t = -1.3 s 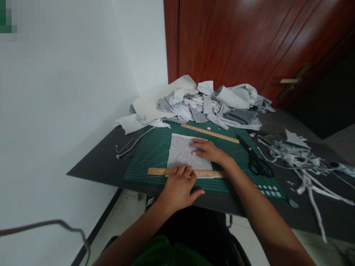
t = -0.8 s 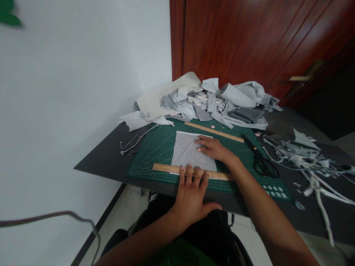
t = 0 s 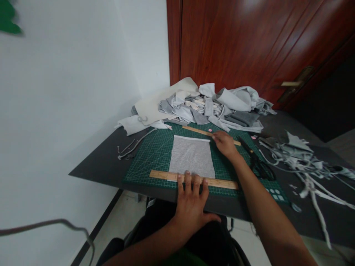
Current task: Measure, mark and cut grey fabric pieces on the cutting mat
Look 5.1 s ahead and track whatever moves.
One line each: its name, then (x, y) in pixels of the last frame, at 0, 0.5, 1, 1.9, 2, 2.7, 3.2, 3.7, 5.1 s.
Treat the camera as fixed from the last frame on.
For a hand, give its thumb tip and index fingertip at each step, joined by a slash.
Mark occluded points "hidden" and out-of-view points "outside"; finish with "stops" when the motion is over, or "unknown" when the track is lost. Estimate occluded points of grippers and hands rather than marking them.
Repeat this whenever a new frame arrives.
narrow wooden ruler: (211, 134) (211, 137) (209, 131) (197, 143) (198, 142) (199, 139) (204, 138) stops
left hand: (222, 222)/(206, 180) (219, 222)/(206, 181) (215, 216)/(206, 181) (213, 214)/(206, 182) (213, 214)/(206, 182) (212, 214)/(206, 181) (218, 226)/(208, 182) (221, 217)/(209, 182) (202, 186)/(200, 185)
right hand: (213, 139)/(210, 136) (221, 141)/(221, 137) (220, 138)/(220, 140) (208, 144)/(209, 144) (209, 142)/(209, 142) (209, 141)/(201, 140) (212, 139)/(207, 139) (213, 139)/(207, 138) (216, 140)/(207, 137)

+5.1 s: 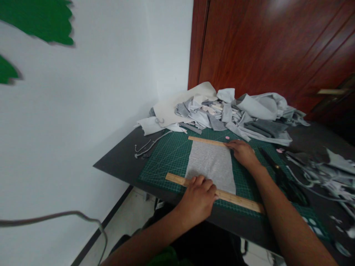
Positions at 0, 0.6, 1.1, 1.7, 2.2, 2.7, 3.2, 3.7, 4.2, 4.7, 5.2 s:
wide wooden ruler: (211, 192) (212, 192) (211, 188) (211, 189) (210, 189) (210, 188) (211, 188) (209, 187) (207, 183) (208, 185) (209, 186)
left hand: (217, 197)/(214, 195) (219, 198)/(215, 187) (211, 188)/(211, 189) (217, 194)/(218, 192) (211, 189)/(217, 183) (212, 191)/(217, 189) (212, 190)/(216, 190) (207, 185)/(207, 186) (205, 182)/(205, 184) (217, 198)/(220, 193) (224, 210)/(221, 194)
right hand: (234, 148)/(223, 144) (234, 148)/(223, 144) (232, 146)/(224, 143) (231, 147)/(226, 145) (218, 192)/(217, 182) (218, 192)/(216, 182) (216, 190)/(216, 185) (217, 183)/(215, 183) (217, 186)/(215, 183) stops

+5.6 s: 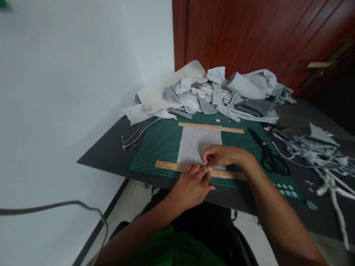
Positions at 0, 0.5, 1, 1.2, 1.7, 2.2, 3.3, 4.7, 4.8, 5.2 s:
left hand: (214, 190)/(211, 175) (217, 192)/(211, 177) (222, 197)/(211, 175) (221, 196)/(210, 176) (221, 197)/(211, 177) (221, 198)/(211, 177) (224, 216)/(210, 179) stops
right hand: (210, 171)/(207, 167) (210, 172)/(207, 167) (210, 171)/(207, 166) (210, 171)/(207, 166) (211, 171)/(207, 166) (211, 171)/(207, 166) (218, 135)/(216, 129) stops

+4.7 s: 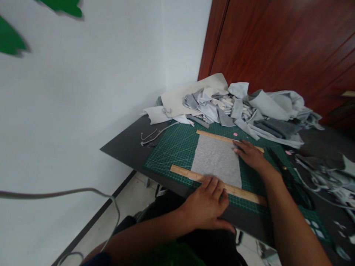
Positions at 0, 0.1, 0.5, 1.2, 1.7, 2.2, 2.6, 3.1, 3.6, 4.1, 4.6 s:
left hand: (235, 235)/(225, 192) (235, 236)/(225, 192) (235, 236)/(225, 192) (235, 233)/(228, 185) stops

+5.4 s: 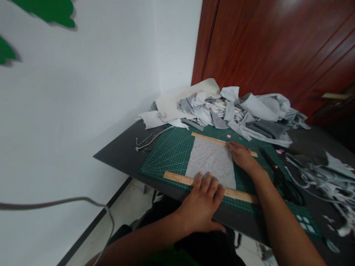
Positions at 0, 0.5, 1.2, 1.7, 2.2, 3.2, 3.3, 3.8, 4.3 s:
right hand: (232, 149)/(225, 144) (230, 149)/(224, 143) (240, 149)/(235, 147) (236, 147)/(233, 144) (235, 147)/(231, 144) (200, 161)/(195, 152) (199, 162)/(196, 152) (214, 155)/(210, 146) (202, 173)/(203, 172)

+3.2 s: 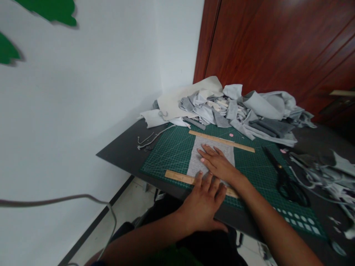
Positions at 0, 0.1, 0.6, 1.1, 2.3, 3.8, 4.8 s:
right hand: (202, 160)/(197, 151) (201, 161)/(197, 151) (216, 154)/(212, 145) (203, 172)/(205, 171) (204, 186)/(204, 177) (205, 184)/(203, 177) (205, 182)/(203, 176)

